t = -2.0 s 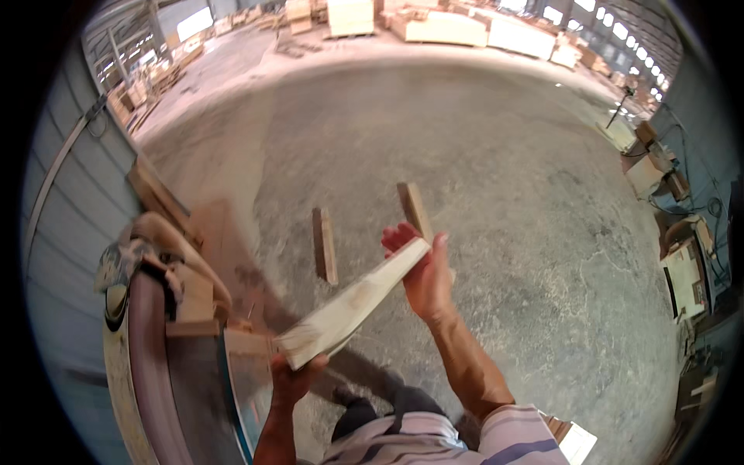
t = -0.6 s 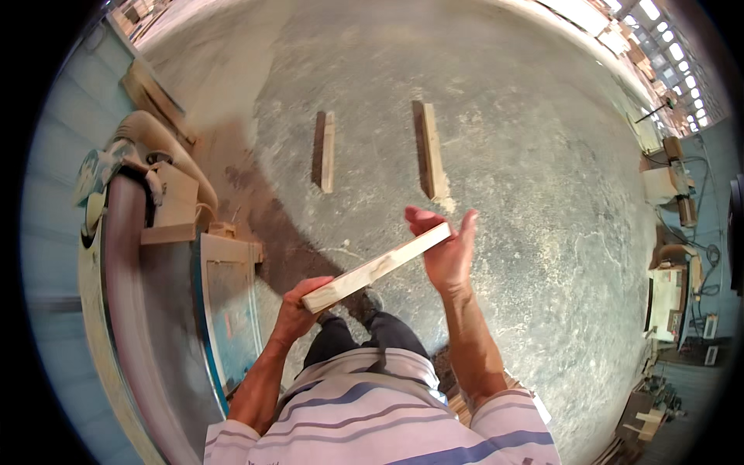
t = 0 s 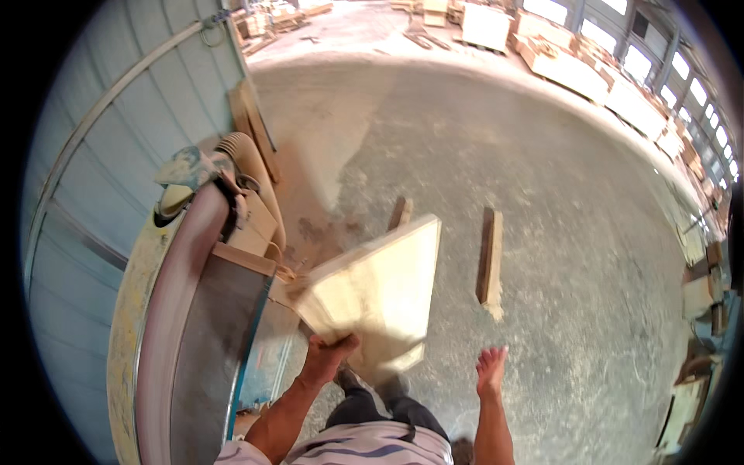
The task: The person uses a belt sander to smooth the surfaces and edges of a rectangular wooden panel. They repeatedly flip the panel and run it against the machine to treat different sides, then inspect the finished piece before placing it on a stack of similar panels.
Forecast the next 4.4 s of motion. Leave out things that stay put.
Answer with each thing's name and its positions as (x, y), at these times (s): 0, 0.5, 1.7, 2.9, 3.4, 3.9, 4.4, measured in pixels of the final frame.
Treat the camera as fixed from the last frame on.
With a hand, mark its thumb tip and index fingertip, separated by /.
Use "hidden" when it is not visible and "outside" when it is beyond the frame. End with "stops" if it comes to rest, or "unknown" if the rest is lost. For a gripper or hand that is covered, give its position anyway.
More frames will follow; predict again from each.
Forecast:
carved rectangular wooden panel: (378, 296) (339, 341) (310, 334) (298, 332) (320, 326) (328, 314) (413, 248)
left hand: (355, 341)/(350, 329) (260, 355)/(276, 337) (287, 341)/(290, 341) (267, 338)/(273, 337) (262, 340)/(262, 333) (252, 326)/(261, 318) (374, 333)/(372, 313)
right hand: (506, 349)/(492, 348) (523, 336)/(501, 337) (456, 320)/(443, 320) (439, 322)/(428, 325) (415, 320)/(409, 326) (456, 311)/(441, 328) (541, 323)/(501, 311)

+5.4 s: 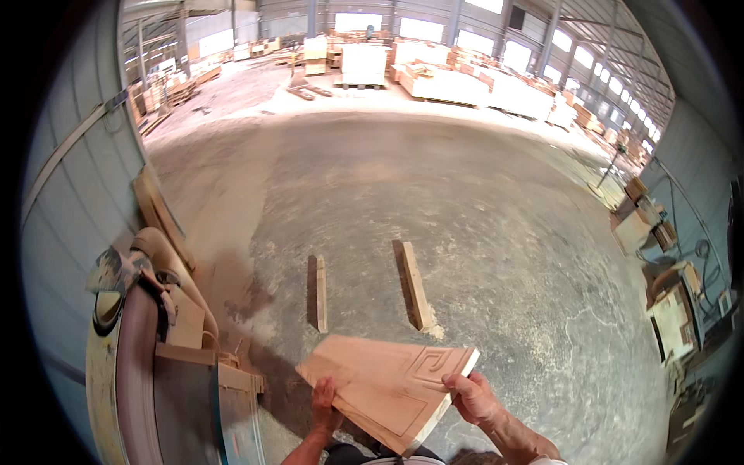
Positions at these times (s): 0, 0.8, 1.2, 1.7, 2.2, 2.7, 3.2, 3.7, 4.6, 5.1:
carved rectangular wooden panel: (384, 386) (355, 335) (298, 376) (282, 415) (271, 407) (259, 404) stops
left hand: (343, 399)/(332, 380) (312, 346)/(324, 332) (273, 406)/(284, 389) (246, 432)/(254, 424) (250, 424)/(252, 423) (239, 421)/(244, 420) stops
right hand: (447, 381)/(439, 372) (526, 370)/(506, 365) (485, 353)/(460, 353) (414, 361)/(397, 361) (397, 362)/(385, 366) (385, 363)/(377, 366) (382, 364)/(374, 368) stops

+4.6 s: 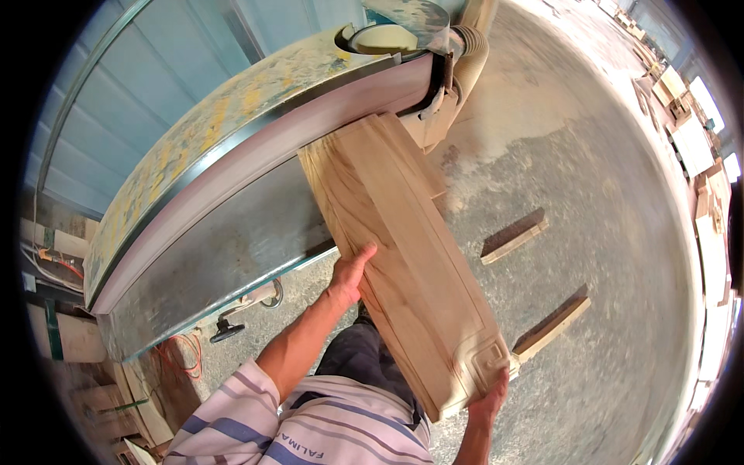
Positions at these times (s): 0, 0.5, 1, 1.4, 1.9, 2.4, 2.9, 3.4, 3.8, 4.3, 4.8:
carved rectangular wooden panel: (406, 260) (404, 258) (403, 256) (401, 257) (409, 264) (407, 273) (489, 275) (505, 363) (477, 347) (489, 364) (530, 325)
left hand: (373, 247)/(369, 244) (373, 246)/(369, 245) (372, 244)/(368, 243) (371, 244)/(366, 245) (365, 242)/(367, 236) (360, 236)/(376, 236) (383, 176)/(405, 177) (441, 349)/(452, 336) (412, 334)/(430, 311) (423, 345)/(433, 333) (463, 347)/(470, 328)
right hand: (508, 370)/(499, 357) (508, 368)/(499, 357) (508, 366)/(497, 354) (507, 366)/(496, 354) (496, 364)/(490, 355) (494, 351)/(478, 347) (531, 383)/(513, 364) (573, 406)/(564, 370) (562, 395)/(540, 359) (568, 406)/(554, 374) (584, 406)/(579, 381)

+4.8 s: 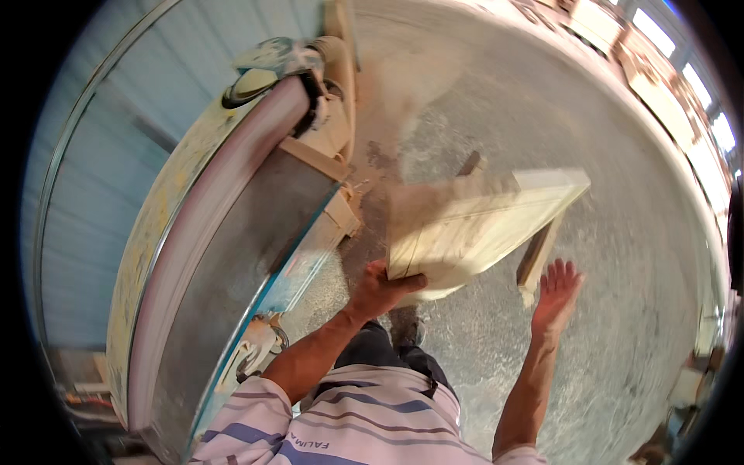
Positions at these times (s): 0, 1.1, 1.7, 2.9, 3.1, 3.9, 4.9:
carved rectangular wooden panel: (471, 232) (368, 267) (363, 248) (351, 244) stops
left hand: (421, 282)/(420, 263) (308, 252)/(318, 251) (336, 258)/(344, 256) (320, 246)/(324, 249) (320, 248)/(325, 251) (329, 252)/(333, 256) (313, 248)/(322, 248)
right hand: (584, 279)/(568, 263) (526, 304)/(505, 301) (513, 295)/(494, 289) (495, 284)/(480, 280) (494, 283)/(478, 279) (504, 291)/(490, 286) (484, 292)/(473, 288)

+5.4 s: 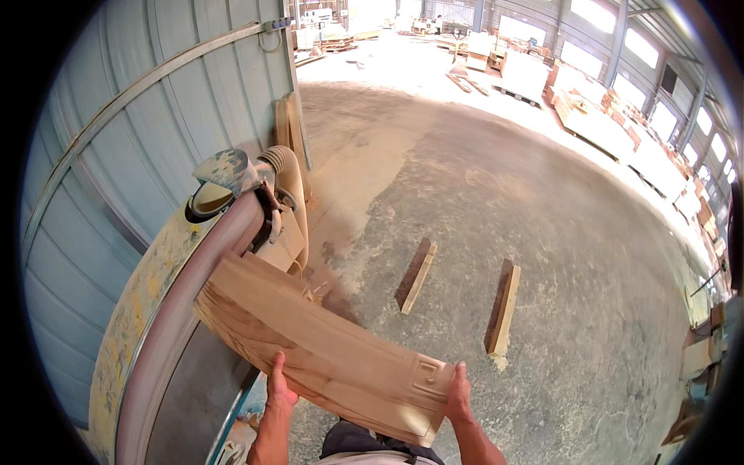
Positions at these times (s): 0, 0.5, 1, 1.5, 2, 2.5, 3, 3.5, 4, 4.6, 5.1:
carved rectangular wooden panel: (320, 349) (336, 267) (436, 370) (445, 379) (427, 307) (438, 316) (477, 317) (473, 304) (465, 297) (465, 287) (468, 287)
left hand: (280, 354)/(287, 350) (333, 348)/(322, 320) (381, 386)/(386, 371) (387, 382)/(390, 371) (385, 348)/(387, 328) (389, 310)/(397, 309) (440, 315)/(438, 322) (452, 304)/(449, 309) (450, 298)/(448, 302) (451, 289)/(448, 292) (444, 289)/(443, 290)
right hand: (462, 366)/(443, 369) (492, 365)/(475, 364) (533, 362)/(499, 344) (518, 376)/(502, 363) (542, 357)/(532, 337) (535, 395)/(524, 394) (574, 342)/(563, 347) (551, 314)/(544, 321) (531, 305)/(528, 310) (523, 300)/(520, 304) (519, 298)/(518, 303)

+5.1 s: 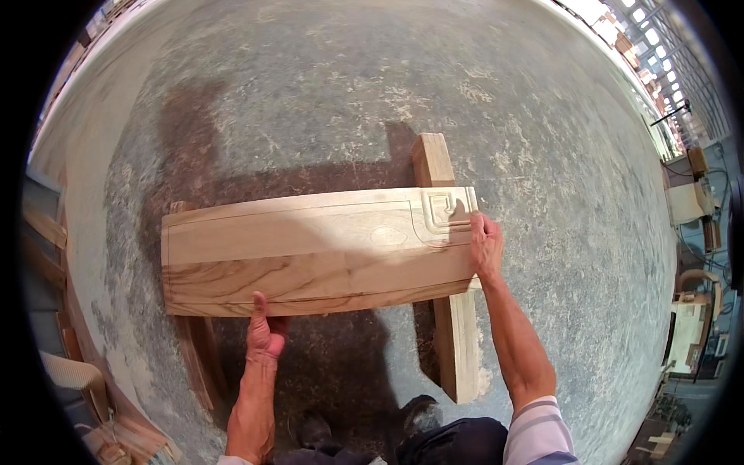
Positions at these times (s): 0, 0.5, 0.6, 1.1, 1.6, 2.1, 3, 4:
carved rectangular wooden panel: (316, 252) (303, 240) (298, 241) (317, 239) (324, 244) (296, 240) (318, 235) (318, 238)
thick wooden support beam: (451, 279) (451, 279) (451, 279) (457, 277) (481, 278) (478, 274) stops
left hand: (256, 295)/(265, 285) (261, 282)/(266, 277) (262, 279)/(266, 272) (254, 281)/(263, 270) (254, 288)/(264, 274) (273, 282)/(279, 269) (264, 280)/(276, 269) (264, 281)/(275, 271)
right hand: (476, 215)/(474, 225) (472, 212)/(474, 206) (476, 224)/(489, 218) (446, 319)/(479, 295) (466, 317)/(495, 300) (475, 316)/(500, 296) (448, 279)/(433, 288) (471, 312)/(496, 297)

